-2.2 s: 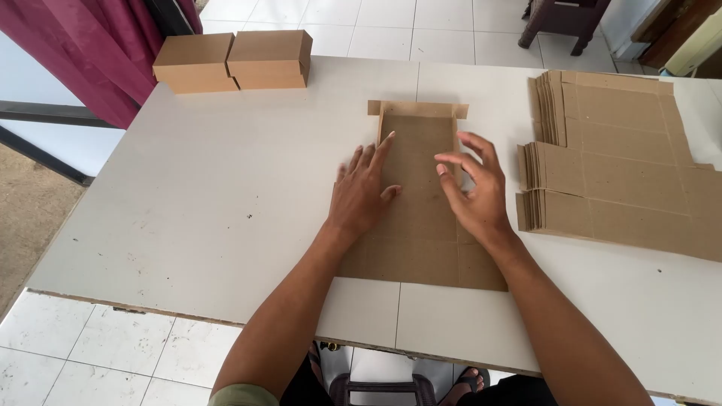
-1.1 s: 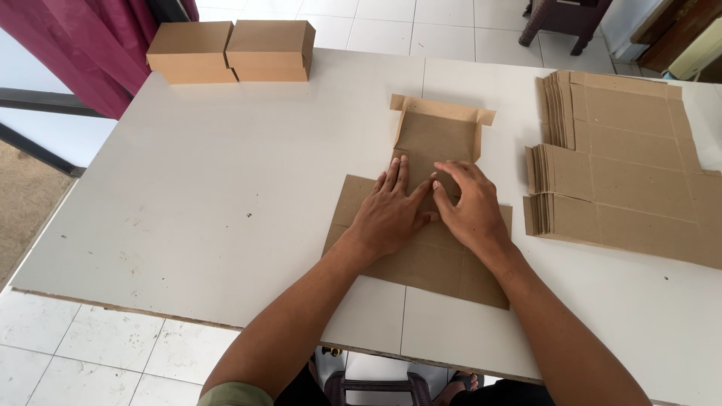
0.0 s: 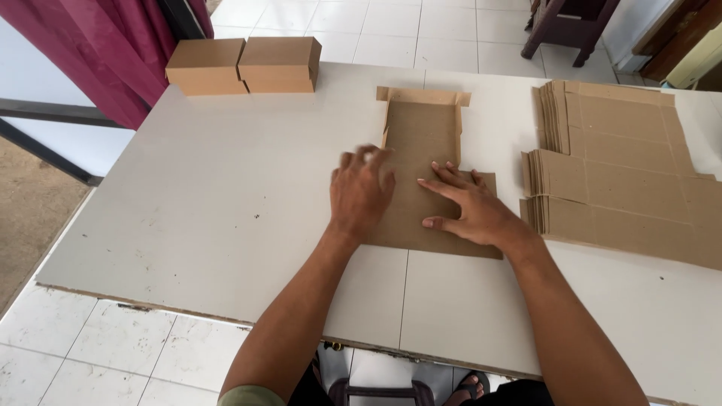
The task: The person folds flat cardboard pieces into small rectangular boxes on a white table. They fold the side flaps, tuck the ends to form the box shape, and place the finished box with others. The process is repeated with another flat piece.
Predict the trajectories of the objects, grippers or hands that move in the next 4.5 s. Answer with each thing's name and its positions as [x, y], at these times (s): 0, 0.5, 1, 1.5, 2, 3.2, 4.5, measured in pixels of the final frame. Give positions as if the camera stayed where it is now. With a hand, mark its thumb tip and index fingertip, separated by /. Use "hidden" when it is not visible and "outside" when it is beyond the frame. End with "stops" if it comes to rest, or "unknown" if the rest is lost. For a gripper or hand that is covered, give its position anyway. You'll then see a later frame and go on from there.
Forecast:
brown cardboard box blank: [420, 178] [416, 181] [421, 176] [434, 168] [428, 158] [420, 150] [434, 148]
left hand: [389, 173]/[389, 154] [364, 169]/[349, 152] [360, 156]/[356, 143] [407, 201]/[419, 179] [411, 201]/[411, 166] [419, 193]/[442, 180] [399, 178]/[408, 151]
right hand: [417, 223]/[421, 184] [453, 210]/[472, 159] [453, 207]/[474, 151] [466, 174]/[473, 145] [441, 202]/[436, 184] [418, 223]/[418, 206] [452, 179]/[448, 169]

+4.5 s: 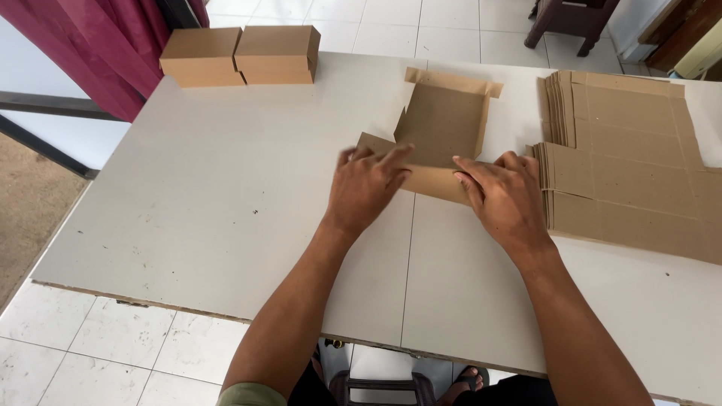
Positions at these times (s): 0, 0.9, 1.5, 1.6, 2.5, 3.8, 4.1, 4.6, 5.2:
brown cardboard box blank: [440, 144] [436, 135] [436, 133] [435, 131] [434, 114] [434, 119] [435, 121] [439, 119] [442, 109]
left hand: [404, 175]/[413, 147] [398, 172]/[395, 147] [386, 171]/[361, 119] [377, 166]/[357, 112] [366, 141]/[361, 144] [395, 183]/[414, 163] [395, 181]/[409, 163] [401, 180]/[405, 166] [388, 167]/[383, 125]
right hand: [459, 177]/[455, 167] [436, 218]/[433, 192] [479, 194]/[493, 150] [482, 192]/[501, 135] [508, 156]/[496, 161] [455, 188]/[439, 173] [455, 187]/[448, 171] [435, 195]/[438, 197] [481, 175]/[471, 158]

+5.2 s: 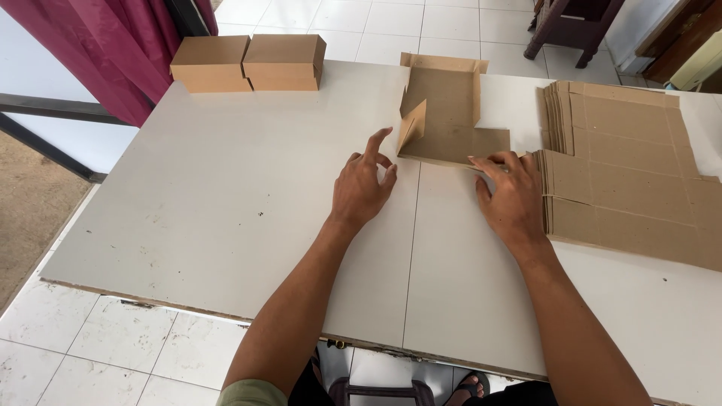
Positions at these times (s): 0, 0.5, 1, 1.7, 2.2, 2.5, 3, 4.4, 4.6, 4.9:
brown cardboard box blank: [443, 115] [442, 134] [406, 174] [388, 171] [397, 188] [400, 188] [407, 184] [422, 121] [426, 126] [448, 128]
left hand: [391, 171]/[386, 130] [383, 156]/[381, 152] [325, 172]/[347, 155] [309, 160]/[328, 143] [326, 135]/[325, 126] [365, 169]/[370, 149] [405, 204]/[408, 178] [396, 170]/[393, 165] [390, 155]/[386, 150] [388, 160]/[368, 132]
right hand: [481, 179]/[472, 163] [440, 206]/[443, 200] [472, 172]/[467, 161] [469, 186]/[451, 166] [439, 220]/[443, 213] [445, 201]/[441, 187] [443, 193]/[439, 174] [507, 149]/[475, 163] [470, 176]/[474, 173] [485, 177]/[494, 151]

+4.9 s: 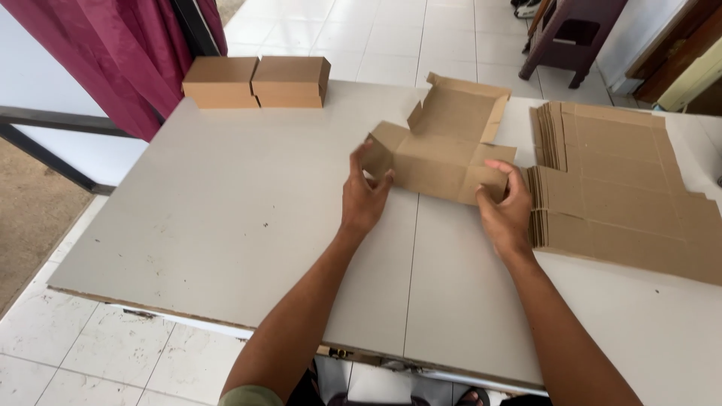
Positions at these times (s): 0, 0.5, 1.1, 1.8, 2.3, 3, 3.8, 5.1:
brown cardboard box blank: [444, 144] [447, 142] [443, 149] [432, 161] [435, 163] [434, 168] [419, 171] [422, 178]
left hand: [388, 174]/[369, 147] [391, 175]/[376, 156] [386, 177]/[380, 167] [378, 170]/[388, 170] [397, 179]/[387, 149] [404, 188]/[393, 180] [392, 168]/[390, 155] [387, 175]/[388, 178]
right hand: [481, 191]/[488, 165] [489, 172]/[529, 164] [486, 181]/[499, 165] [478, 177]/[481, 166] [475, 187]/[497, 174] [473, 193]/[467, 191] [472, 184]/[469, 189] [458, 185]/[456, 181]

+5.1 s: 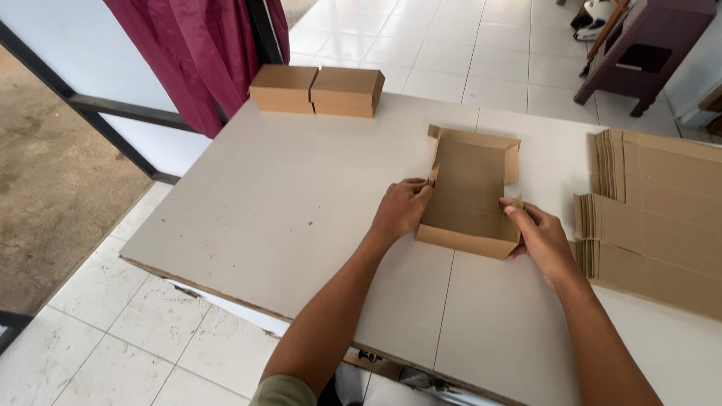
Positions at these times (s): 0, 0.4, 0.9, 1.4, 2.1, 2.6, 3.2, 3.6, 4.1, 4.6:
left hand: [436, 188]/[435, 191] [437, 186]/[429, 168] [446, 175]/[443, 160] [431, 176]/[441, 168] [438, 207]/[444, 156] [432, 180]/[429, 153] [456, 201]/[437, 158] [487, 244]/[469, 160] [476, 242]/[472, 172] [472, 254]/[476, 177]
right hand: [508, 205]/[506, 201] [509, 203]/[510, 197] [514, 202]/[517, 185] [533, 201]/[523, 200] [511, 209]/[522, 186] [508, 207]/[523, 190] [502, 211]/[520, 196] [489, 233]/[491, 193] [493, 225]/[491, 194] [490, 225]/[492, 193]

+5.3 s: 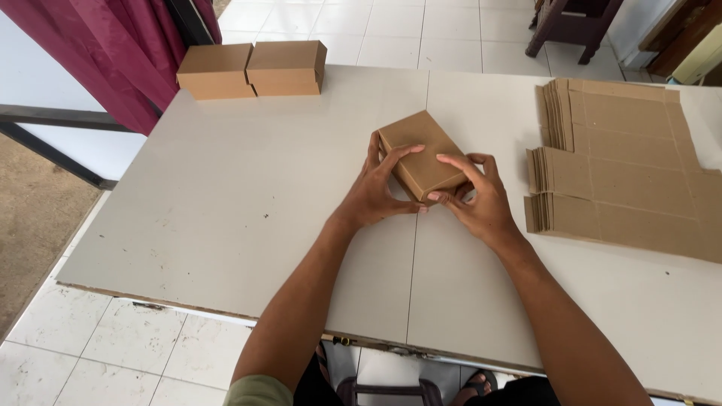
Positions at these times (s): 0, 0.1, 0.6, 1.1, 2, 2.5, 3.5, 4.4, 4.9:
brown cardboard box blank: [423, 156] [424, 156] [417, 176] [416, 175] [411, 158] [364, 26] [332, 42] [356, 66] [336, 73]
left hand: [429, 214]/[422, 146] [423, 209]/[417, 145] [377, 164]/[402, 132] [411, 192]/[404, 146] [329, 127]/[355, 116] [374, 146]/[373, 155] [374, 147]/[374, 158] [373, 147]/[375, 154] [373, 147]/[375, 152]
right hand: [434, 192]/[442, 155] [437, 190]/[444, 155] [439, 215]/[443, 155] [441, 214]/[440, 161] [439, 192]/[440, 144] [374, 52]/[388, 13] [341, 63]/[349, 31] [378, 90]/[391, 39] [359, 98]/[368, 43]

